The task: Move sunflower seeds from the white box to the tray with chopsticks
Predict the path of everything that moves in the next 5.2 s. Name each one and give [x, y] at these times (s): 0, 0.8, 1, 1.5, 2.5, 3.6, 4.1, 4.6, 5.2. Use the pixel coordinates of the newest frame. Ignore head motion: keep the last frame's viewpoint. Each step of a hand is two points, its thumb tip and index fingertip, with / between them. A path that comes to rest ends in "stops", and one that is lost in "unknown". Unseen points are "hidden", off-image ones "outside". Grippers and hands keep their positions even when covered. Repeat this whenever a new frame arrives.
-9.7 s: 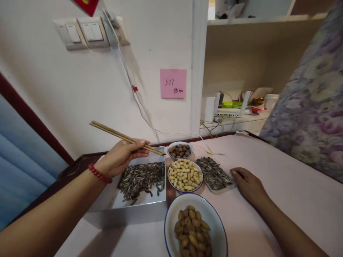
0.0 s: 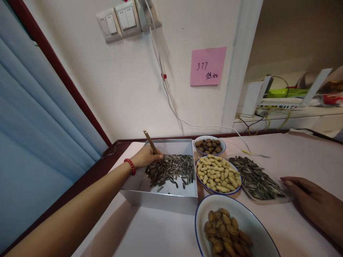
pair of wooden chopsticks: [153, 148] [147, 143] [148, 134] [233, 127] [154, 147] [148, 135] [232, 124] [161, 117] [164, 145]
left hand: [164, 157]/[164, 158] [162, 153]/[161, 154] [166, 143]/[165, 146] [256, 144]/[247, 148] [164, 159]/[163, 160] [166, 144]/[165, 147] [258, 141]/[253, 145] [189, 125]/[188, 129] [173, 154]/[175, 154]
right hand: [286, 181]/[283, 182] [285, 181]/[281, 182] [286, 180]/[281, 180] [288, 178]/[280, 177] [286, 182]/[282, 182] [286, 180]/[281, 180] [287, 177]/[279, 176] [286, 179]/[280, 178] [286, 181]/[282, 182]

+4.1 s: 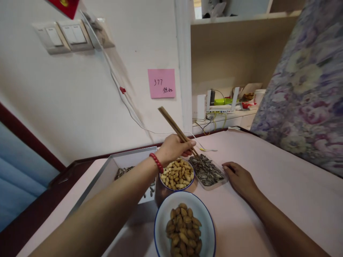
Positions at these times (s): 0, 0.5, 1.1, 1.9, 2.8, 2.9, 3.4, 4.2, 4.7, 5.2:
pair of wooden chopsticks: [180, 133] [114, 134] [129, 159] [130, 161] [127, 158] [126, 160] [116, 138] [117, 130] [128, 159] [128, 160]
left hand: [196, 143]/[195, 147] [140, 139]/[144, 141] [138, 167]/[141, 166] [140, 168]/[142, 169] [139, 166]/[140, 168] [139, 165]/[139, 166] [137, 143]/[139, 143] [143, 136]/[146, 137] [141, 169]/[142, 170] [142, 168]/[142, 170]

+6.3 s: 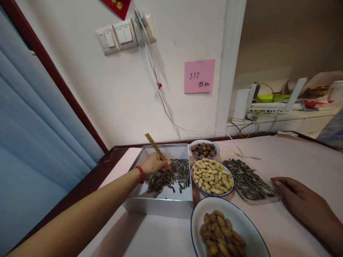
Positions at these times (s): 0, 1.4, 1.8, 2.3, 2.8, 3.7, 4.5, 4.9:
pair of wooden chopsticks: [160, 153] [212, 126] [173, 124] [163, 148] [164, 150] [164, 151] [157, 147] [169, 126]
left hand: [173, 163]/[171, 163] [229, 137]/[228, 138] [199, 133]/[194, 133] [174, 158]/[175, 157] [174, 159]/[175, 158] [175, 160]/[175, 160] [170, 152]/[169, 153] [189, 132]/[188, 132]

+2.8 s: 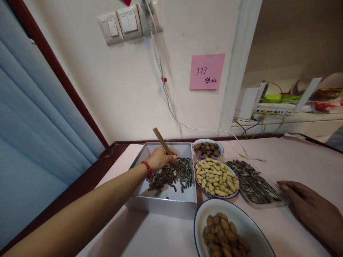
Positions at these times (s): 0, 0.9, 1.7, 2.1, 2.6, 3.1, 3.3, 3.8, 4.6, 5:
pair of wooden chopsticks: [167, 148] [167, 149] [159, 144] [174, 123] [211, 123] [162, 137] [169, 144] [171, 147] [174, 150] [175, 151]
left hand: [177, 157]/[177, 156] [177, 159]/[177, 159] [173, 150]/[171, 151] [195, 130]/[194, 130] [229, 136]/[227, 137] [179, 147]/[177, 148] [181, 156]/[180, 158] [182, 159]/[181, 160] [184, 162]/[185, 161] [184, 163]/[185, 162]
right hand: [283, 186]/[279, 186] [282, 186]/[278, 185] [282, 185]/[278, 184] [282, 182]/[276, 181] [283, 181]/[275, 179] [283, 185]/[279, 184] [283, 185]/[279, 186] stops

